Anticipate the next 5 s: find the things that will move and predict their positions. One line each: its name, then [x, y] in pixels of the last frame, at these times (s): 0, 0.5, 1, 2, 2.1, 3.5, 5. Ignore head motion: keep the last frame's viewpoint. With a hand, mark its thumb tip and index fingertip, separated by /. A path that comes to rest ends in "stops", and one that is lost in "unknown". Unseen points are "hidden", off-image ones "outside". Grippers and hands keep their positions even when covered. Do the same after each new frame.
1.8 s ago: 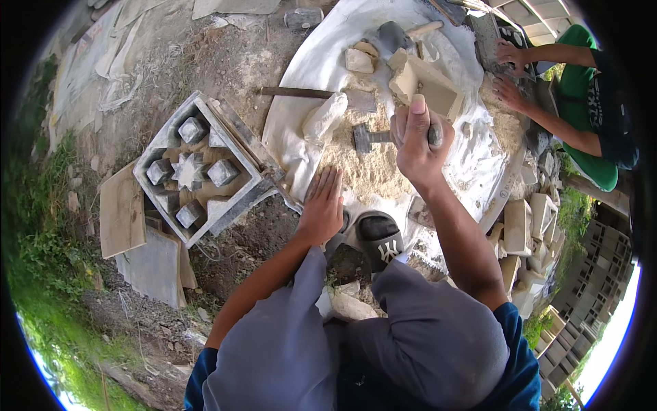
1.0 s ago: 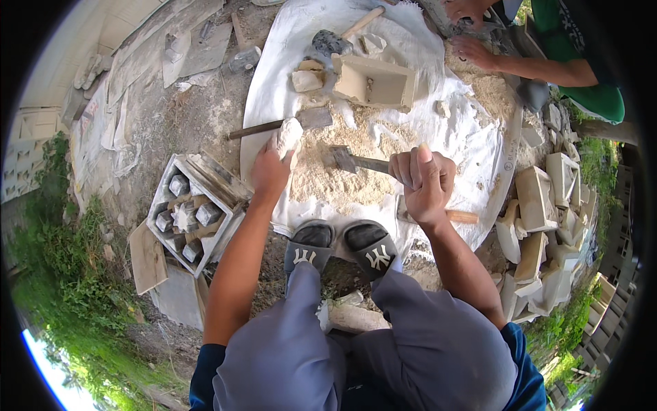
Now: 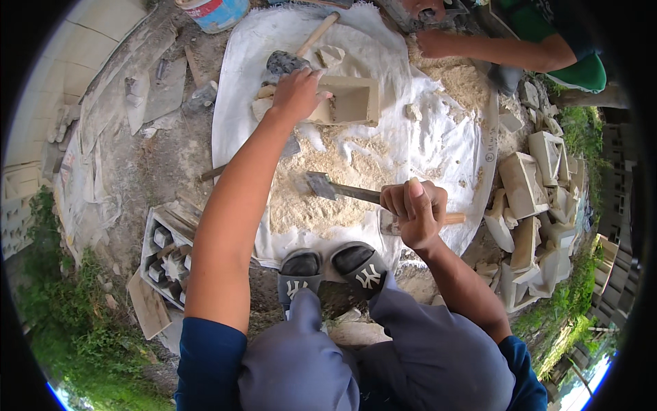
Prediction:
flat metal chisel with wide blade: [351, 191] [354, 191] [404, 172] [353, 126] [350, 126] [375, 148] [402, 152]
large beige hollow cast block: [344, 101] [335, 103] [324, 107] [323, 105] [321, 105] [330, 116] hidden
left hand: [327, 94]/[320, 68] [316, 109]/[299, 105] [310, 112]/[297, 93] [307, 116]/[301, 98] [301, 114]/[296, 98] [326, 145]/[324, 118] unknown
right hand: [418, 180]/[414, 217] [427, 176]/[423, 213] [497, 132]/[483, 180] [399, 3]/[392, 57] outside/[397, 40] [457, 103]/[435, 128] [515, 99]/[493, 150]

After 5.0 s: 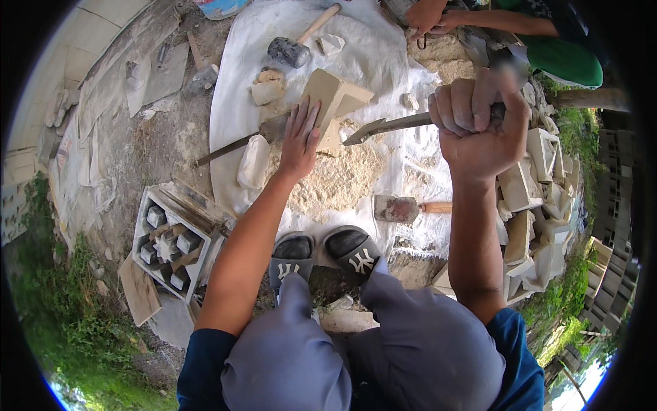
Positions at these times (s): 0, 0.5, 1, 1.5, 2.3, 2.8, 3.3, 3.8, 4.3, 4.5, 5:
flat metal chisel with wide blade: [398, 123] [397, 117] [390, 115] [389, 115] [351, 121] [369, 130] [368, 132] [367, 133] [366, 137] [371, 135] [344, 145]
large beige hollow cast block: hidden [333, 101] [330, 101] [331, 100] [323, 85] [322, 82] [311, 78] [303, 86] stops
small flat beige block fragment: hidden hidden hidden hidden [315, 131] [315, 131] [315, 131] [315, 129] [316, 131] [311, 138] [290, 174]
right hand: [505, 76]/[486, 123] [520, 62]/[490, 114] [455, 37]/[462, 90] [493, 38]/[489, 108] [384, 51]/[389, 103] [383, 80]/[391, 122] [373, 89]/[389, 127] [374, 94]/[389, 131] [372, 101]/[386, 134] [375, 95]/[386, 128] [397, 80]/[398, 130]

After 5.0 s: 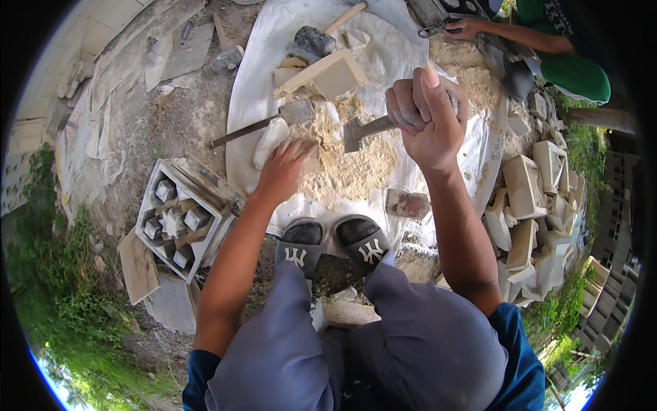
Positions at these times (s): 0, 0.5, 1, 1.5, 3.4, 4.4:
flat metal chisel with wide blade: [378, 125] [330, 155] [333, 147] [341, 141] [374, 133] [403, 133]
small flat beige block fragment: [310, 156] [309, 159] [308, 161] [304, 159] [320, 159] [328, 156]
left hand: [300, 174]/[320, 145] [313, 173]/[309, 137] [313, 175]/[307, 140] [313, 173]/[308, 138] [311, 165]/[313, 152] [313, 167]/[305, 150]
right hand: [433, 71]/[428, 118] [346, 102]/[357, 148] [343, 89]/[353, 134] [362, 80]/[363, 127] [430, 71]/[420, 132] [444, 177]/[441, 174]

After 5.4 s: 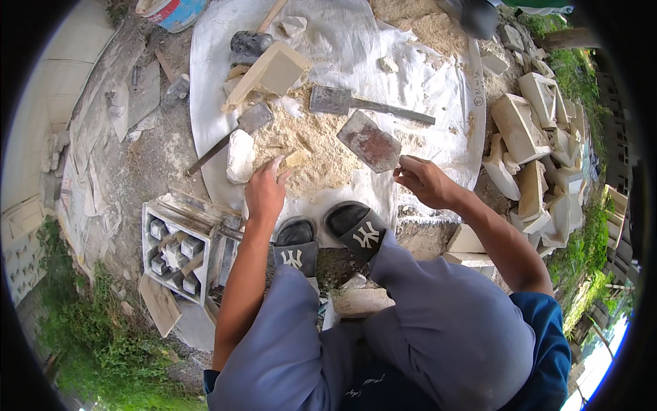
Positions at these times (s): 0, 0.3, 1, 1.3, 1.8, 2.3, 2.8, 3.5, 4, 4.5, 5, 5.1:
flat metal chisel with wide blade: [370, 105] [370, 105] [370, 105] [370, 105] [370, 105] [370, 105] [370, 105] [370, 105] [370, 105] [372, 104] [364, 112] [358, 111]
small flat beige block fragment: [294, 159] [283, 161] [277, 163] [280, 163] [277, 164] [281, 163] [284, 166] [286, 182] [277, 175] [268, 183] [257, 186] [263, 185]
trowel with wooden handle: [388, 159] [307, 155] [296, 126] [296, 135] [282, 132] [292, 147] [295, 158] [370, 107] [372, 110] [327, 154] stops
left hand: [287, 173]/[280, 156] [280, 173]/[272, 157] [279, 173]/[272, 156] [277, 174]/[272, 159] [280, 174]/[273, 160] [282, 174]/[274, 158] [281, 179]/[274, 163] [301, 198]/[275, 166] [294, 190]/[264, 164] [290, 194]/[256, 171] [281, 194]/[244, 176] [284, 196]/[248, 176]
right hand: [399, 179]/[402, 172] [334, 174]/[320, 141] [328, 159]/[306, 139] [325, 161]/[308, 145] [319, 156]/[299, 137] [326, 161]/[309, 142] [331, 169]/[313, 152] [392, 126]/[388, 108] [378, 131]/[373, 107] [394, 112]/[393, 103] [389, 123]/[383, 116] [383, 119]/[372, 112]

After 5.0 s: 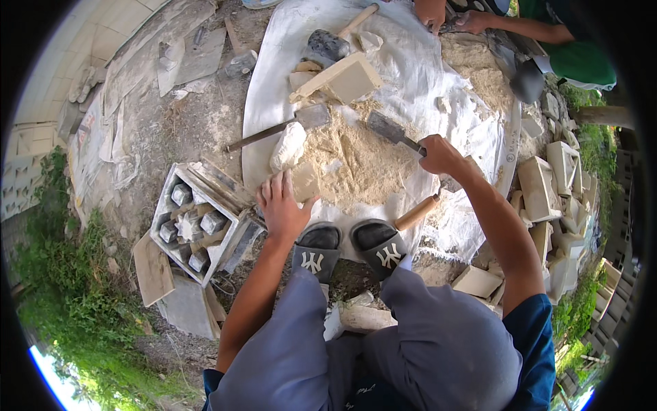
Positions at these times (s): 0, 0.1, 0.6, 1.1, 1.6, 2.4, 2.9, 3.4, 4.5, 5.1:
flat metal chisel with wide blade: [410, 143] [405, 140] [383, 89] [349, 148] [356, 158] [355, 162] [356, 151] [350, 142] [352, 143] [363, 154]
left hand: [315, 197]/[285, 169] [317, 200]/[289, 170] [315, 203]/[298, 170] [322, 200]/[310, 168] unknown
right hand: [429, 159]/[424, 151] [425, 154]/[416, 145] [405, 118]/[399, 97] [373, 179]/[362, 152] [376, 177]/[366, 152] [379, 185]/[365, 157] [379, 177]/[366, 150] [375, 172]/[363, 142] [377, 171]/[367, 145] [382, 177]/[372, 152]

